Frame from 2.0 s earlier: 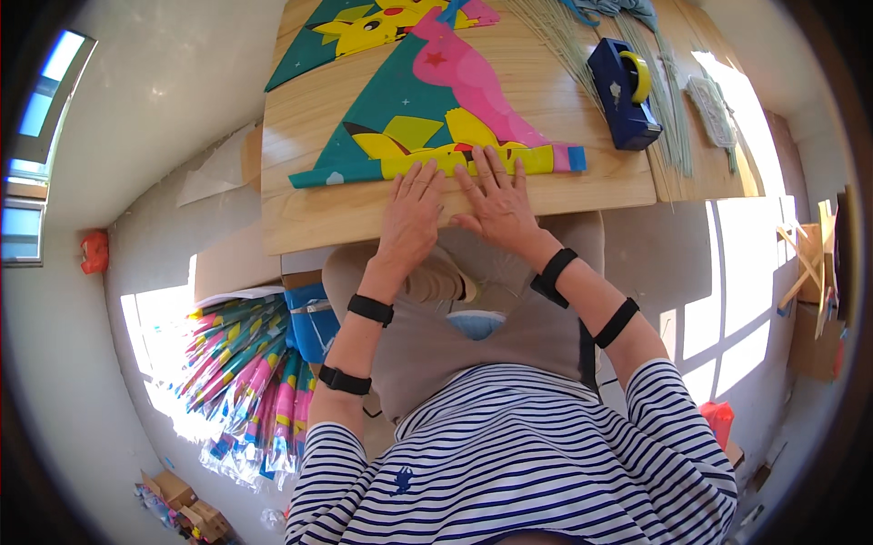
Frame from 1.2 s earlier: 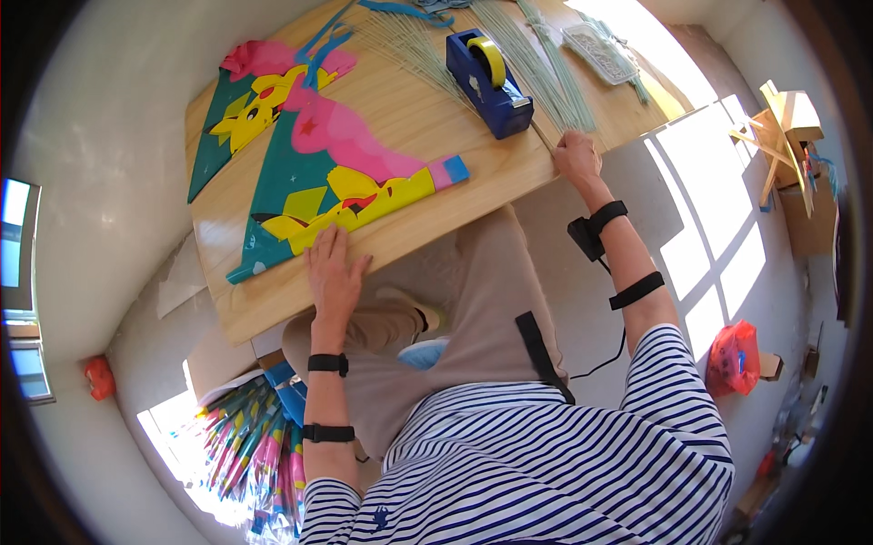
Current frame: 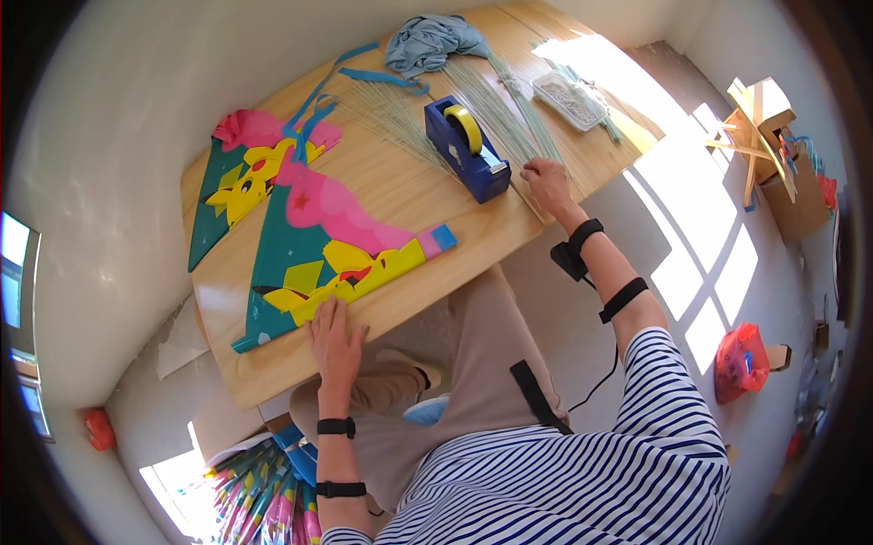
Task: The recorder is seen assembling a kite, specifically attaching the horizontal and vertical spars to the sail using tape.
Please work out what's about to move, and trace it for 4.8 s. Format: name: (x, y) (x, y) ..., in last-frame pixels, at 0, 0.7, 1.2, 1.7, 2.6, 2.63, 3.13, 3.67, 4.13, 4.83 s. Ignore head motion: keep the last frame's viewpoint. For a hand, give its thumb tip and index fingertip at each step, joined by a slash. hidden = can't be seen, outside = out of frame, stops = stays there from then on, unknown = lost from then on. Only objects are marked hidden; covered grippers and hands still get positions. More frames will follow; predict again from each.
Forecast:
thin pale kite spar: hidden (571, 166) (584, 230) (621, 268) (361, 283) (361, 283) (353, 286) (350, 284) (357, 282) (359, 283)
right hand: (531, 171)/(529, 167) (578, 172)/(577, 174) (569, 208)/(570, 215) (631, 328)/(627, 322) (391, 262)/(382, 265) (391, 262)/(382, 265) (395, 261)/(387, 262) (395, 261)/(388, 262) (391, 261)/(382, 264) (398, 259)/(387, 262)

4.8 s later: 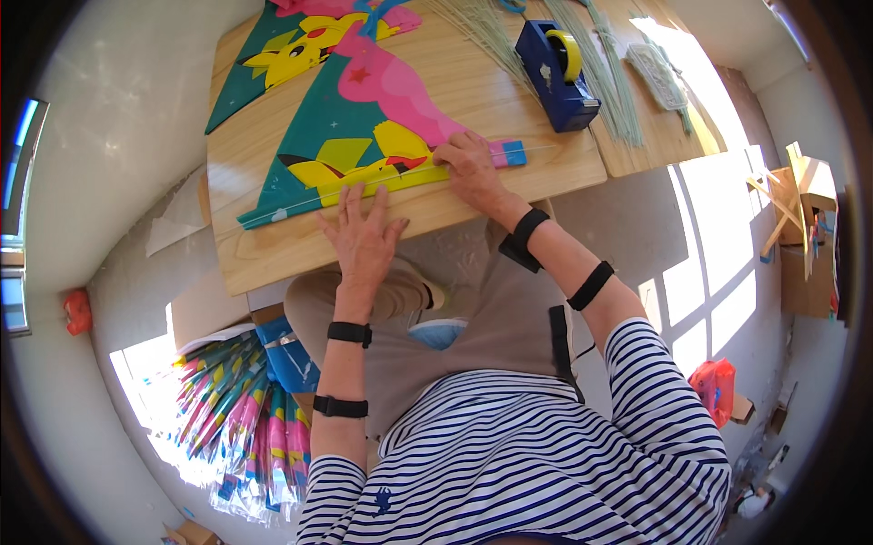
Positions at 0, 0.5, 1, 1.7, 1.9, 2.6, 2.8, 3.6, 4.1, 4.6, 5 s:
piece of clear tape: hidden hidden (585, 106) (590, 134) (579, 129) (588, 130) (420, 160) (401, 177) hidden hidden hidden
left hand: (399, 223)/(382, 190) (399, 224)/(382, 191) (396, 226)/(377, 193) (394, 226)/(376, 193) (395, 225)/(376, 192) (399, 223)/(368, 190) (402, 223)/(368, 187) (417, 223)/(389, 183) (417, 222)/(390, 185) (387, 210)/(378, 185) (368, 193)/(370, 188)
right hand: (450, 162)/(439, 162) (590, 88)/(601, 89) (596, 96)/(597, 101) (605, 132)/(593, 134) (594, 123)/(586, 125) (577, 142)/(581, 143) (429, 166)/(432, 158) (404, 170)/(405, 168) (407, 157)/(405, 142) (409, 192)/(404, 185) (401, 190)/(402, 186)

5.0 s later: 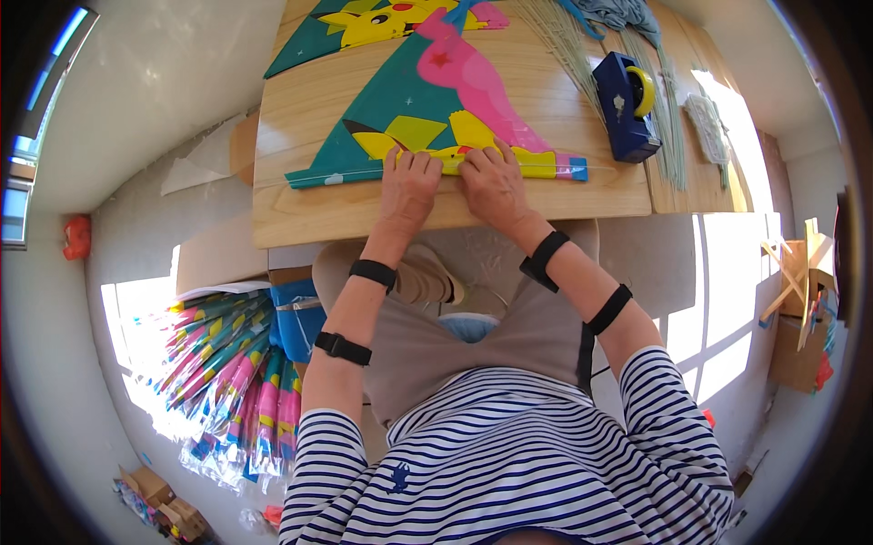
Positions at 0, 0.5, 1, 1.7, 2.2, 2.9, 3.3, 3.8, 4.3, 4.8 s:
teal and pink Pikachu kite with blue tails: (430, 112) (423, 138) (425, 138) (425, 138) (427, 137) (422, 138) (423, 137) (424, 137) (422, 139) (415, 140)
thin pale kite spar: (453, 163) (452, 190) (453, 187) (452, 188) (453, 186) (451, 185) (451, 185) (456, 188) (449, 194) (445, 194)
left hand: (430, 174)/(434, 169) (428, 200)/(421, 189) (349, 153)/(336, 154) (338, 178)/(322, 180) (351, 140)/(339, 150) (350, 140)/(338, 145) (351, 139)/(339, 144) (326, 186)/(321, 181) (345, 191)/(331, 172) (378, 251)/(352, 193)
right hand: (464, 179)/(467, 175) (468, 210)/(468, 196) (460, 225)/(464, 192) (460, 227)/(465, 192) (461, 226)/(467, 194) (463, 229)/(467, 193) (463, 230)/(466, 194) (464, 227)/(468, 193) (469, 226)/(469, 189) (473, 225)/(473, 190)

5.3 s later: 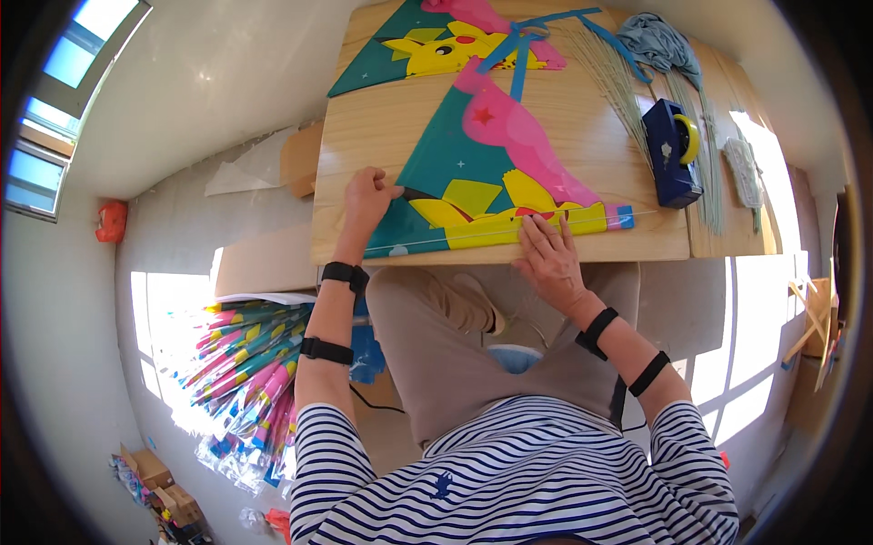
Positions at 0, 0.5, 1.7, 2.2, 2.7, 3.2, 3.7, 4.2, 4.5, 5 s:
teal and pink Pikachu kite with blue tails: (483, 173) (486, 172) (512, 198) stops
left hand: (397, 192)/(383, 181) (402, 183)/(392, 179) (425, 224)/(429, 222) (426, 222)/(429, 223) (394, 228)/(393, 218) (377, 228)/(376, 223) (378, 232)/(376, 224) (375, 230)/(376, 225) (376, 225)/(378, 223) (371, 226)/(374, 217)

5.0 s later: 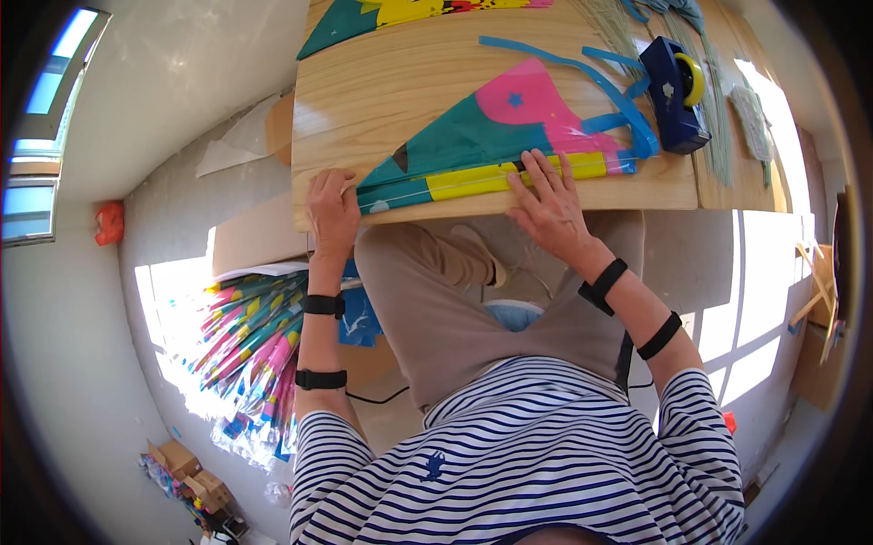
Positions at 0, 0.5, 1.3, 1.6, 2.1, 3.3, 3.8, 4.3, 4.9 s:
thin pale kite spar: (495, 177) (502, 175) (503, 176) (501, 174) (496, 177) (503, 173) (507, 174) (520, 172) (521, 171)
left hand: (349, 187)/(351, 177) (455, 172)/(460, 153) (459, 172)/(463, 157) (460, 172)/(465, 157) (422, 209)/(393, 165) (488, 197)/(491, 165) (502, 193)/(510, 161) (506, 195)/(512, 163) (509, 194)/(514, 162)
right hand: (513, 211)/(513, 178) (506, 213)/(508, 176) (506, 215)/(508, 178) (506, 215)/(509, 176) (511, 213)/(511, 176) (504, 211)/(505, 173) (508, 205)/(509, 171) (626, 131)/(645, 122) (691, 61)/(686, 63)

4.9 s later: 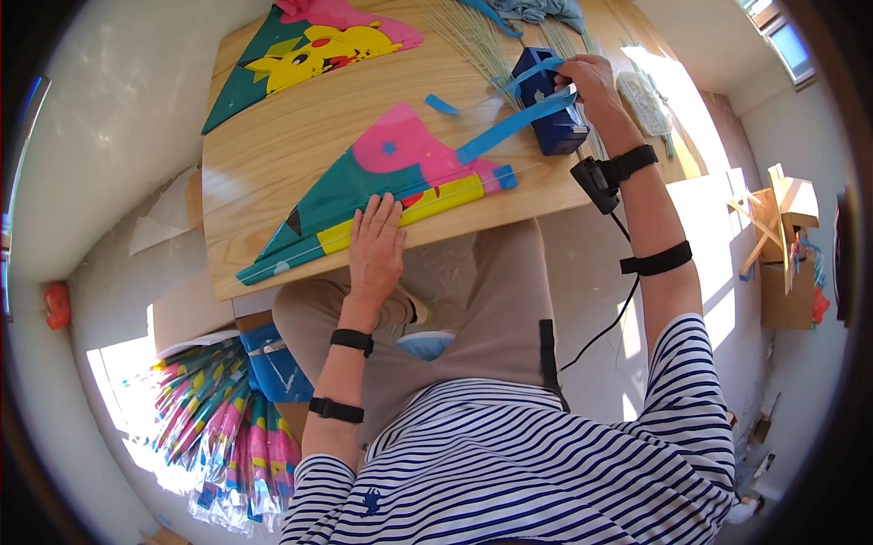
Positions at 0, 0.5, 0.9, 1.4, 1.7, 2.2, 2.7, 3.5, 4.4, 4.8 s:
teal and pink Pikachu kite with blue tails: (385, 187) (385, 187) (382, 189) (367, 197) (381, 189) (383, 188) (380, 188) stops
left hand: (400, 234)/(398, 203) (401, 233)/(400, 202) (403, 233)/(400, 202) (406, 236)/(403, 208) (402, 236)/(399, 207) (401, 235)/(399, 206) (401, 233)/(399, 206) (402, 234)/(398, 205) (398, 233)/(397, 205) (389, 246)/(391, 229)
right hand: (560, 64)/(557, 67) (612, 62)/(614, 50) (425, 24)/(437, 27) (356, 192)/(355, 185) (482, 145)/(467, 134) (478, 164)/(467, 153) (441, 166)/(439, 160) (412, 188)/(415, 187) (408, 236)/(412, 185) (403, 243)/(412, 185)

